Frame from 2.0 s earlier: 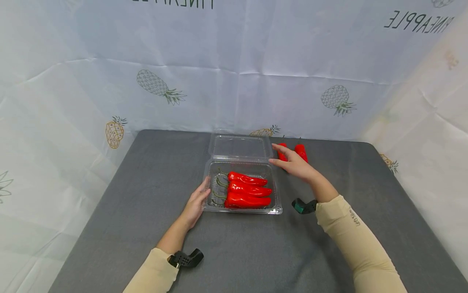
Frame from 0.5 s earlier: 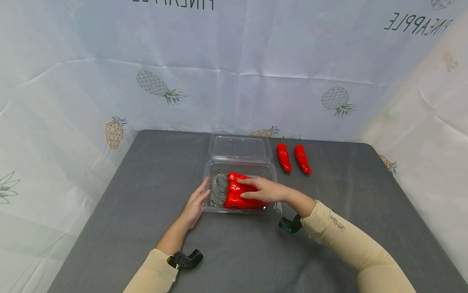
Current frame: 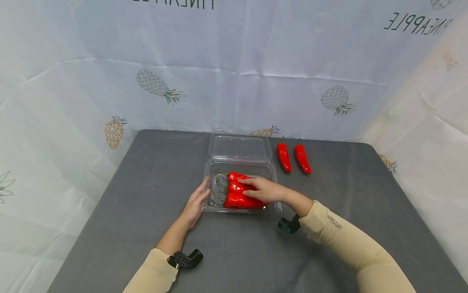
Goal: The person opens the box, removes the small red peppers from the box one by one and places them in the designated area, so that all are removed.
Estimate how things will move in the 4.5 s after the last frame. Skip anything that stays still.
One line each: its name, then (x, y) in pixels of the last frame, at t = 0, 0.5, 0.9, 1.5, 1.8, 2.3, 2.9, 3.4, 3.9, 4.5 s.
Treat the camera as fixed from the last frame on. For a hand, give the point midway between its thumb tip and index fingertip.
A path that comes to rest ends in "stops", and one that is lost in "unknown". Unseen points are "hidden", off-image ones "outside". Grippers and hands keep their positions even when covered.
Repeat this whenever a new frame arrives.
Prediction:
small red pepper: (246, 188) (245, 188) (245, 187) (246, 183) (246, 181) (256, 175) (272, 166) (288, 159) (300, 155) (311, 151)
right hand: (240, 189) (240, 190) (240, 189) (241, 185) (244, 182) (254, 170) (273, 160) (291, 153) (304, 147) (318, 145)

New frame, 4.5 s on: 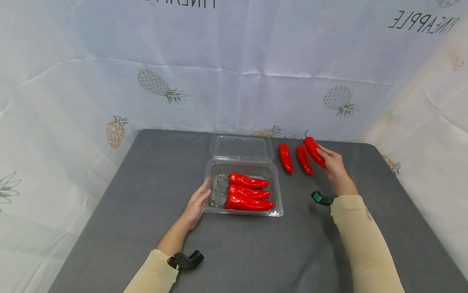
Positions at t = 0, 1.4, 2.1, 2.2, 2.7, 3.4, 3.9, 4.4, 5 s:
small red pepper: (314, 151) (328, 156) (321, 158) stops
right hand: (320, 146) (335, 153) (329, 156) (329, 156) (328, 158) (331, 153) (329, 148) (318, 148) (307, 148)

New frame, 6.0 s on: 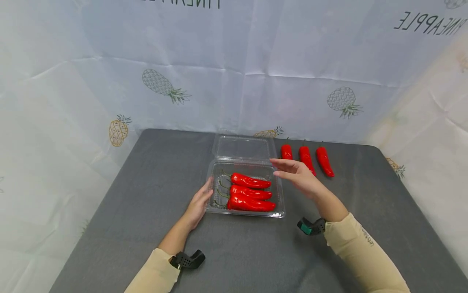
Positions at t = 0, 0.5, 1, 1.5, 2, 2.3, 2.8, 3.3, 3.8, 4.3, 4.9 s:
small red pepper: (249, 204) (249, 204) (249, 204) (249, 204) (248, 202) (248, 202) (249, 198) (257, 194) (270, 177) (282, 166) (304, 157)
right hand: (274, 168) (256, 183) (247, 194) (244, 200) (242, 201) (243, 203) (243, 198) (249, 188) (265, 168) (283, 157) (308, 149)

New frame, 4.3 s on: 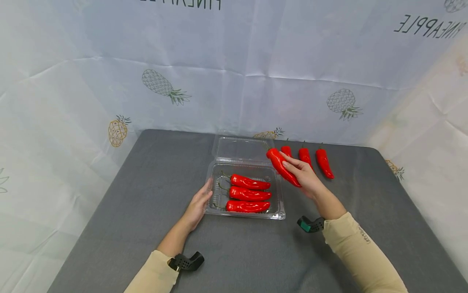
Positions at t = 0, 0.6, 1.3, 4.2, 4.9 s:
small red pepper: (282, 168) (304, 158) (325, 154) (340, 163) (340, 163)
right hand: (283, 158) (308, 150) (331, 147) (349, 162) (352, 160)

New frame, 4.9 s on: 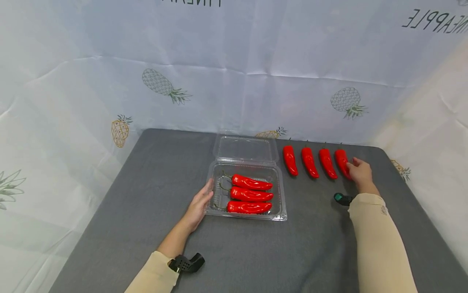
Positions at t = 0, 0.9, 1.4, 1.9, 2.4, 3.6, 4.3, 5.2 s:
right hand: (356, 160) (340, 153) (323, 155) (292, 170) (266, 188) (247, 207) (243, 207) (238, 207)

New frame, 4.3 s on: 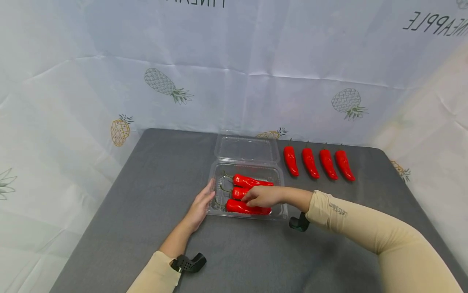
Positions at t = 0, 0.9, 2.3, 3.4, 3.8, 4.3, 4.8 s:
small red pepper: (247, 208) (245, 208) (258, 193) (283, 189) (299, 188) (311, 189) (309, 191)
right hand: (245, 207) (240, 206) (256, 190) (284, 182) (302, 180) (316, 180) (316, 185)

